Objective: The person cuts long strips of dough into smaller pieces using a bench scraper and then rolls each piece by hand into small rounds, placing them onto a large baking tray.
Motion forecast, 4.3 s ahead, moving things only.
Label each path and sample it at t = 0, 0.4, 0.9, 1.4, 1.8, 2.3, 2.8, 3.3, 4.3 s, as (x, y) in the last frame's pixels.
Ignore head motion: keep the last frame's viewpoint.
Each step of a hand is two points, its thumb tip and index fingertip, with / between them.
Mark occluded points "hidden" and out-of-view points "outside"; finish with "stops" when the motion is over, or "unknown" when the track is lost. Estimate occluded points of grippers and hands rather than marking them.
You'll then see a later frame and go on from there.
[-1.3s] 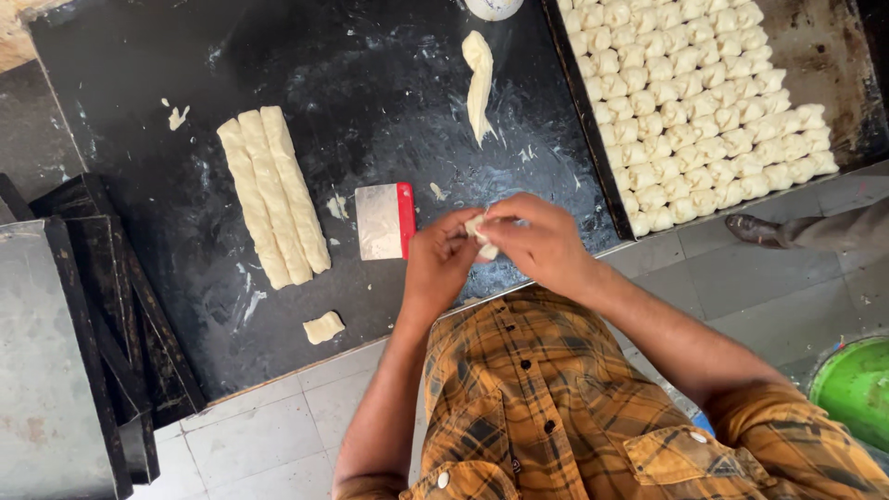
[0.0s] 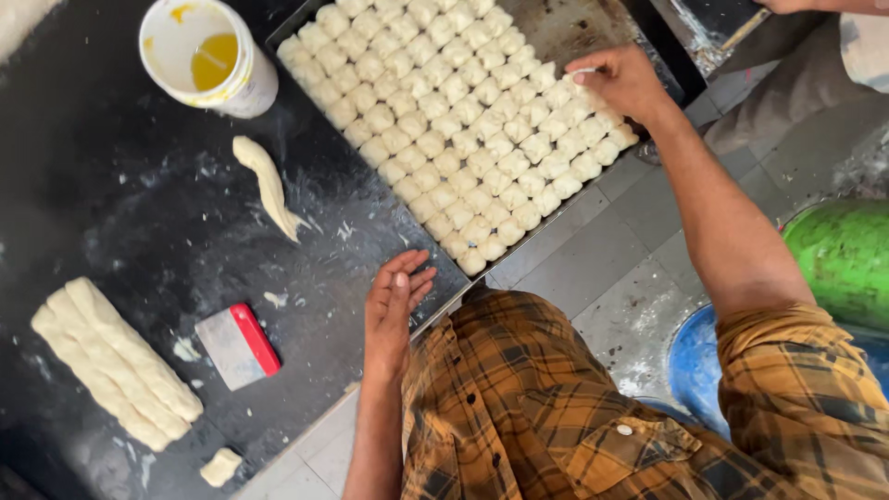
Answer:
small dough piece: (576, 78) hidden hidden hidden (467, 184) (467, 184) (467, 184) (467, 184) hidden
small dough piece: (221, 467) (221, 467) (248, 463) (284, 409) (319, 369) (328, 347) (318, 339) (336, 329) hidden
left hand: (400, 273)/(414, 254) (327, 342)/(341, 321) outside (240, 454)/(243, 425) (286, 387)/(289, 363) (305, 378)/(300, 356) (295, 364)/(295, 337) (309, 352)/(307, 323) (372, 302)/(380, 283)
right hand: (582, 79)/(576, 70) (508, 79)/(512, 43) (231, 491)/(220, 482) (254, 438)/(243, 422) (290, 396)/(281, 391) (305, 358)/(289, 342) (300, 390)/(275, 376) (305, 349)/(289, 310) (547, 81)/(549, 53)

